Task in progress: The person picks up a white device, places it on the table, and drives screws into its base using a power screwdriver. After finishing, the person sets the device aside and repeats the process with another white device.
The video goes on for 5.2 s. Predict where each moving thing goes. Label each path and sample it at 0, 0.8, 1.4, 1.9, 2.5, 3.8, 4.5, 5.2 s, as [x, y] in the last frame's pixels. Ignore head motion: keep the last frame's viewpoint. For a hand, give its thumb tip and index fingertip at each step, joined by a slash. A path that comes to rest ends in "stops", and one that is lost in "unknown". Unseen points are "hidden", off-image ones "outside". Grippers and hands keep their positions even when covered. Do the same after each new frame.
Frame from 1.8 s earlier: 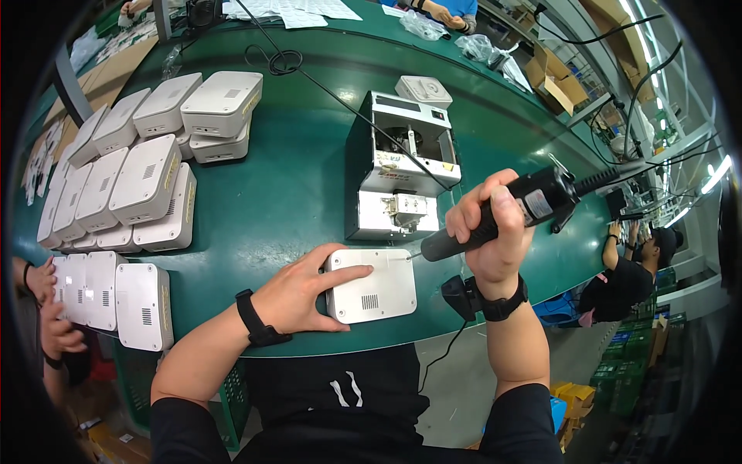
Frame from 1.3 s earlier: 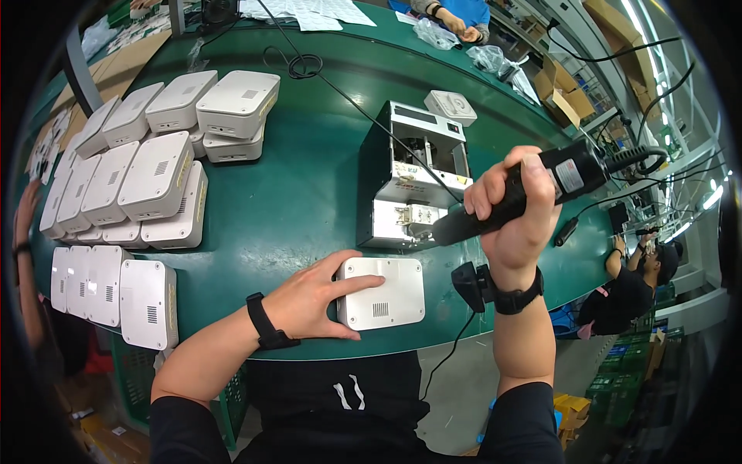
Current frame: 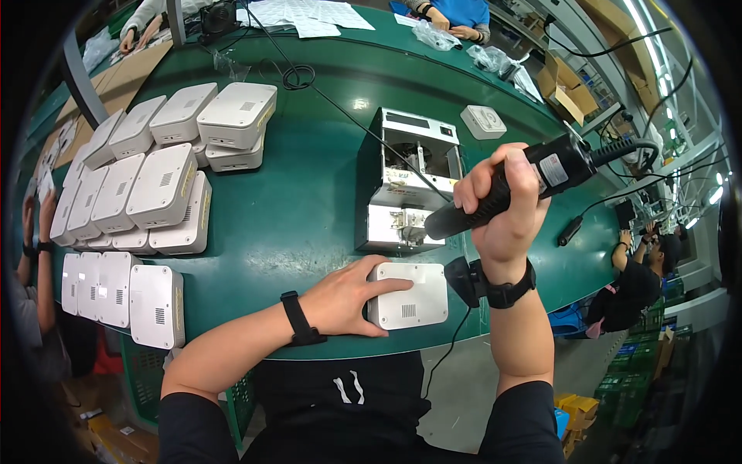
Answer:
black power screwdriver: [516, 186] [486, 241] [513, 183] [532, 282] [514, 285] [485, 318] [511, 197] [413, 336]
white plastic device: [408, 295] [402, 295] [378, 292] [378, 289] [380, 286] [367, 289] [367, 292] [358, 290]
left hand: [383, 331]/[412, 284] [384, 330]/[416, 285] [354, 327]/[380, 281] [347, 323]/[374, 275] [348, 322]/[376, 275] [352, 323]/[377, 275] [353, 324]/[379, 277] [358, 322]/[380, 274]
right hand: [525, 157]/[502, 154] [474, 233]/[459, 219] [516, 158]/[496, 156] [544, 264]/[520, 252] [519, 272]/[502, 261] [489, 327]/[474, 292] [527, 169]/[501, 165] [397, 354]/[408, 295]

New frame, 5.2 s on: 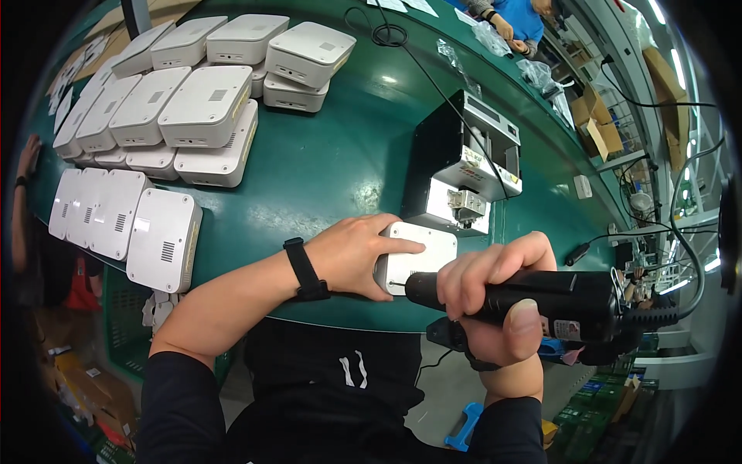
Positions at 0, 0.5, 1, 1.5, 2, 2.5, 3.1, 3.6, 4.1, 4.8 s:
black power screwdriver: [519, 299] [539, 288] [549, 298] [539, 313] [548, 294] [581, 278] [572, 224] [566, 236] [557, 244] [579, 211]
white plastic device: [417, 258] [418, 259] [397, 252] [497, 87] stops
white plastic device: [163, 239] [163, 239] [163, 239] [163, 239] [221, 250] [417, 273] [413, 266] [414, 267] [415, 268] [434, 261]
left hand: [387, 294]/[423, 248] [388, 299]/[419, 245] [322, 228]/[331, 227] [376, 183]/[364, 133] [232, 298]/[221, 253] [381, 304]/[422, 259] [377, 301]/[415, 252] [378, 302]/[417, 254] [376, 302]/[418, 255] [397, 293]/[438, 249]
right hand: [525, 311]/[502, 264] [567, 291]/[530, 254] [561, 284]/[556, 277] [535, 299]/[537, 292] [555, 280]/[548, 273] [592, 257]/[581, 251] [582, 192]/[564, 189] [573, 217]/[556, 209] [560, 225]/[545, 217] [589, 184]/[568, 176]

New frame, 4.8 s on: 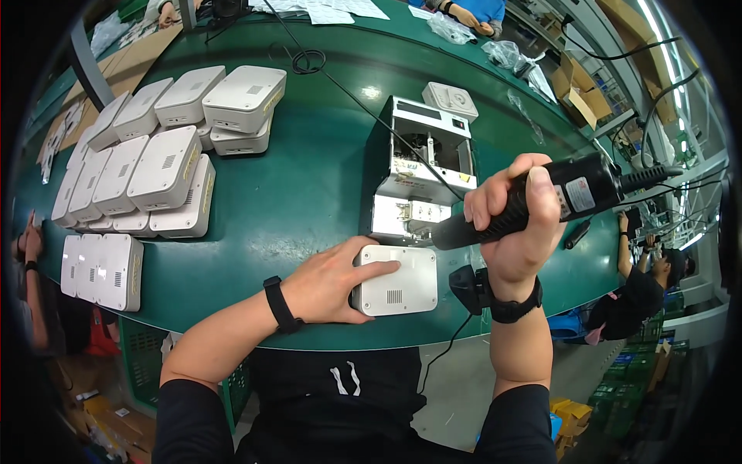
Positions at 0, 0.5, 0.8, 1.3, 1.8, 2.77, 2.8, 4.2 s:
black power screwdriver: [531, 205] [504, 216] [508, 213] [510, 201] [459, 210] [538, 236] [538, 252] [523, 238]
white plastic device: [395, 280] [394, 281] [394, 282] [393, 280] [391, 283] [381, 277] stops
left hand: [367, 314]/[398, 266] [368, 315]/[400, 267] [368, 315]/[398, 267] [371, 315]/[401, 266] [371, 319]/[403, 268] [351, 308]/[382, 263] stops
right hand: [538, 171]/[512, 167] [504, 192]/[488, 187] [515, 181]/[496, 181] [517, 166]/[491, 162] [440, 192]/[428, 183] [547, 200]/[521, 196] [551, 215]/[525, 209] [543, 205]/[514, 200]

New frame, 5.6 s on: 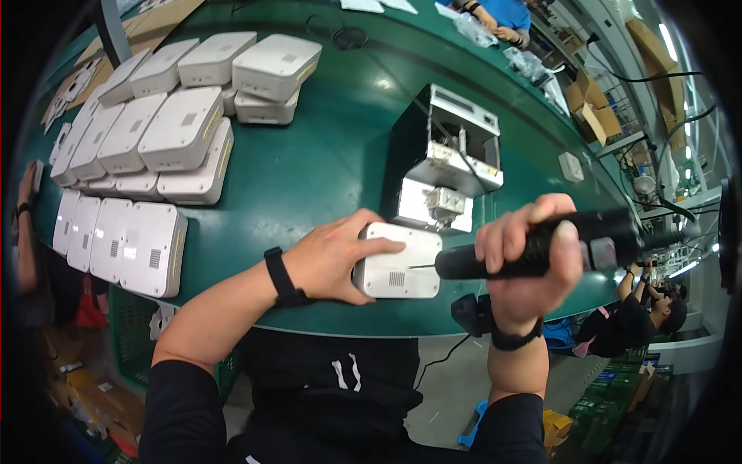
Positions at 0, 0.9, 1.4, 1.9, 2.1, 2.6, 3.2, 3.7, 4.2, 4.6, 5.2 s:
black power screwdriver: [540, 249] [483, 304] [572, 259] [527, 277] [524, 272] [544, 285] [544, 277] [562, 183] [541, 216] [537, 217] [553, 200]
white plastic device: [398, 261] [395, 259] [527, 371] [424, 171] [484, 87] stops
white plastic device: [154, 249] [154, 249] hidden hidden hidden [156, 253] [403, 274] [407, 263] [402, 262] stops
left hand: [369, 296]/[403, 248] [370, 294]/[401, 245] [295, 286]/[308, 244] [286, 141]/[302, 145] [324, 122]/[326, 112] [174, 278]/[148, 234] [365, 304]/[396, 272] [365, 304]/[397, 251] [365, 296]/[400, 251] [364, 297]/[401, 251] [368, 301]/[401, 253]
right hand: [573, 223]/[540, 208] [451, 308]/[444, 264] [553, 248]/[556, 247] [520, 264]/[521, 268] [516, 260]/[521, 261] [546, 269]/[543, 268] [554, 257]/[550, 256] [565, 157]/[551, 155] [540, 190]/[528, 190] [536, 194]/[524, 195] [561, 172]/[540, 166]

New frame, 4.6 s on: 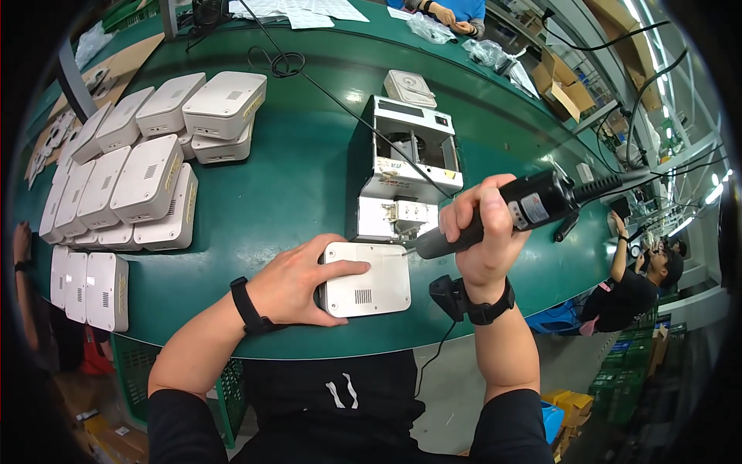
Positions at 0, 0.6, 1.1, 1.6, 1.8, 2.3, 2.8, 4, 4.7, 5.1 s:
black power screwdriver: [499, 215] [509, 196] [472, 201] [516, 186] [500, 195] [432, 207] [486, 209] [515, 283] [514, 233] [488, 306]
white plastic device: [365, 278] [360, 282] [357, 282] [362, 288] [359, 287] [348, 285] [357, 288] [372, 284] [363, 286] [361, 286]
right hand: [493, 190]/[482, 193] [513, 164]/[490, 161] [457, 176]/[446, 184] [520, 153]/[503, 152] [504, 162]/[482, 157] [386, 198]/[389, 185] [475, 179]/[461, 171] [522, 270]/[505, 258] [529, 204]/[504, 194] [500, 303]/[478, 276]

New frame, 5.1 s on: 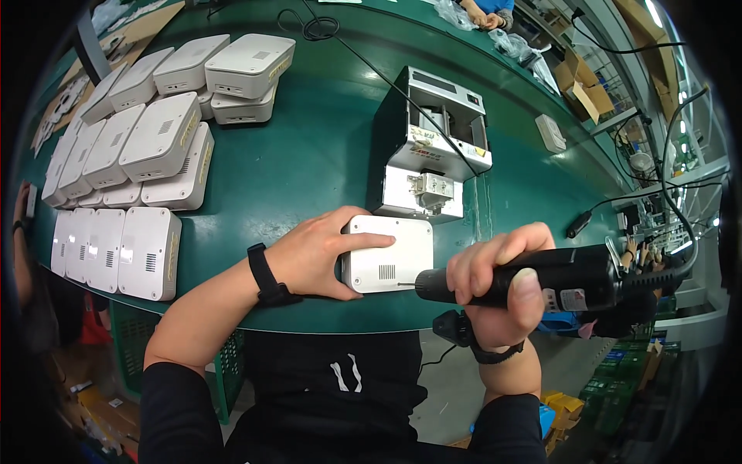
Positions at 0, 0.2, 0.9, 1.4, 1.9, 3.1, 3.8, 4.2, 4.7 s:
black power screwdriver: [522, 282] [519, 280] [538, 200] [466, 292] [475, 295] [539, 279] [579, 237] [552, 171] [539, 216]
white plastic device: [388, 253] [388, 252] [383, 250] [379, 253] [377, 250] [443, 49] stops
white plastic device: [148, 253] [148, 253] [148, 253] [148, 253] [148, 253] [148, 253] [395, 267] [391, 263] [390, 263]
left hand: [355, 290]/[394, 241] [356, 289]/[394, 240] [356, 290]/[393, 240] [361, 290]/[395, 240] [361, 290]/[393, 235] [188, 269]/[157, 228] [364, 309]/[403, 262] [356, 303]/[388, 248] [355, 300]/[386, 246]
right hand: [537, 278]/[512, 251] [526, 281]/[506, 252] [554, 166]/[525, 160] [450, 303]/[448, 250] [451, 297]/[450, 247] [538, 261]/[538, 257] [580, 207]/[573, 197] [546, 140]/[533, 139] [540, 189]/[527, 189]

